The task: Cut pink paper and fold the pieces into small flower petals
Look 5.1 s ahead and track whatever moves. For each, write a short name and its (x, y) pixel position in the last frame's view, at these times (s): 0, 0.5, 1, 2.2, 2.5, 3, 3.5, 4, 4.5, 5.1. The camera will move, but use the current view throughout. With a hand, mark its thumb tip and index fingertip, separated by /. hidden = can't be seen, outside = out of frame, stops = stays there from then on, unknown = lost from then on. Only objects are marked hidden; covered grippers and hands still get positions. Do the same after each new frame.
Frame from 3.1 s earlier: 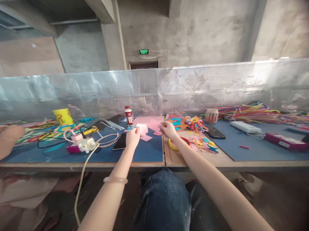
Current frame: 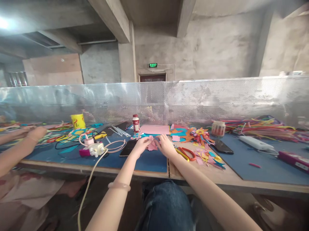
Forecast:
left hand: (153, 139)/(155, 139) (156, 144)/(157, 139) (156, 146)/(157, 138) (155, 142)/(155, 142) stops
right hand: (156, 141)/(155, 139) (155, 141)/(154, 142) (156, 141)/(154, 142) (158, 138)/(157, 139) (158, 137)/(158, 139) (159, 137)/(158, 138) (158, 139)/(157, 140) (158, 138)/(157, 140) (155, 141)/(155, 146) (153, 148)/(154, 152)

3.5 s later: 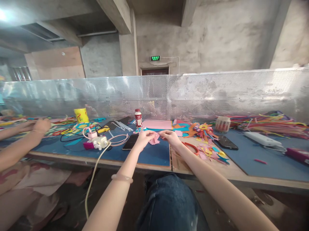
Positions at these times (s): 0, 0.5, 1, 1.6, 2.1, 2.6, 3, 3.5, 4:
left hand: (156, 135)/(157, 134) (157, 135)/(157, 134) (156, 135)/(156, 135) (156, 136)/(156, 135) (155, 133)/(153, 133) (158, 138)/(157, 137) (159, 139)/(158, 139) (157, 133)/(161, 139) (159, 139)/(161, 140)
right hand: (160, 133)/(159, 134) (161, 132)/(159, 134) (157, 135)/(157, 140) (155, 142)/(156, 146) (158, 137)/(159, 140) (158, 137)/(159, 138) (159, 135)/(160, 136) (161, 136)/(162, 136) (162, 132)/(159, 133)

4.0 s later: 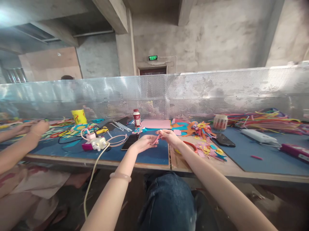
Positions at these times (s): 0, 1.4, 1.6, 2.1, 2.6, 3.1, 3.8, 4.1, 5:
small pink paper square: (157, 139) (154, 135) (154, 136) (154, 136) (166, 140) (182, 136) (207, 146) (247, 189) (203, 125)
scissors with red and yellow handles: (186, 146) hidden hidden hidden (179, 144) (192, 141) (207, 135) (220, 129) (232, 157)
left hand: (158, 138)/(159, 139) (153, 132)/(152, 134) (153, 132)/(152, 134) (154, 132)/(154, 133) (166, 138)/(165, 137) (182, 132)/(182, 131) (208, 141)/(202, 143) (254, 187)/(231, 178) (201, 125)/(198, 125)
right hand: (161, 131)/(158, 133) (158, 132)/(157, 133) (156, 135)/(157, 137) (156, 134)/(157, 137) (179, 146)/(182, 146) (181, 136)/(184, 139) unknown

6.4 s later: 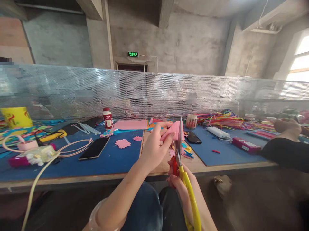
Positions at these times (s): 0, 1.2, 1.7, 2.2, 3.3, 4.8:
small pink paper square: (175, 131) (174, 132) (173, 132) (171, 132) (154, 127) (159, 128)
scissors with red and yellow handles: (181, 167) (179, 167) (178, 167) (177, 167) (172, 157) (172, 171)
left hand: (173, 134)/(172, 128) (173, 135)/(172, 128) (173, 135)/(173, 128) (173, 135)/(172, 129) (156, 127)/(157, 126) (161, 128)/(163, 128)
right hand: (171, 174)/(168, 166) (170, 176)/(170, 177) (170, 175)/(169, 179) (170, 170)/(172, 183) (167, 158)/(166, 169) (162, 169)/(163, 180)

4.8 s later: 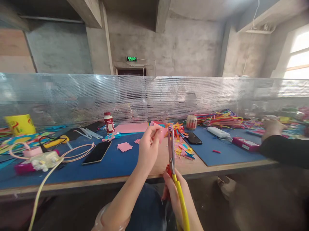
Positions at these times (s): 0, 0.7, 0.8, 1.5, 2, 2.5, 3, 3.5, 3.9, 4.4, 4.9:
small pink paper square: (159, 130) (164, 131) (164, 131) (170, 134) (171, 135) (171, 136) (170, 136) (169, 135) (164, 133) (160, 130) (161, 130)
scissors with red and yellow handles: (173, 172) (173, 171) (173, 171) (176, 169) (176, 169) (175, 168) (175, 168) (173, 168) (171, 165) (174, 168) (171, 173)
left hand: (161, 131)/(163, 131) (165, 134)/(166, 124) (166, 135)/(167, 125) (172, 141)/(176, 131) (174, 143)/(176, 132) (174, 143)/(176, 131) (174, 142)/(176, 131) (171, 140)/(174, 131) (165, 135)/(167, 127) (162, 133)/(161, 122) (165, 136)/(163, 124)
right hand: (164, 170)/(165, 181) (164, 169)/(165, 180) (164, 170)/(165, 180) (167, 167)/(168, 179) (169, 165)/(169, 179) (168, 167)/(167, 179) (167, 165)/(165, 179) (165, 164)/(165, 178) (164, 161)/(163, 176) (163, 170)/(162, 171) (163, 171)/(162, 182)

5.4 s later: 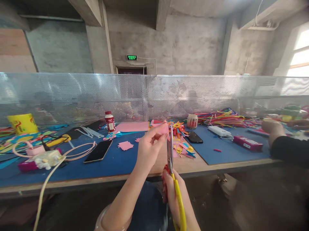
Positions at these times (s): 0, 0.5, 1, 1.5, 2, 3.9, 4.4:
small pink paper square: (162, 130) (163, 130) (162, 130) (154, 127) (143, 131) (148, 151) (148, 151)
scissors with red and yellow handles: (172, 172) (172, 172) (171, 171) (177, 155) (161, 146) (160, 144) (160, 143)
left hand: (166, 135)/(166, 123) (166, 136)/(167, 124) (166, 135)/(166, 125) (157, 131)/(156, 121) (146, 132)/(145, 127) unknown
right hand: (165, 171)/(163, 182) (164, 171)/(162, 181) (165, 170)/(164, 183) (171, 152)/(166, 168) (162, 147)/(165, 147) stops

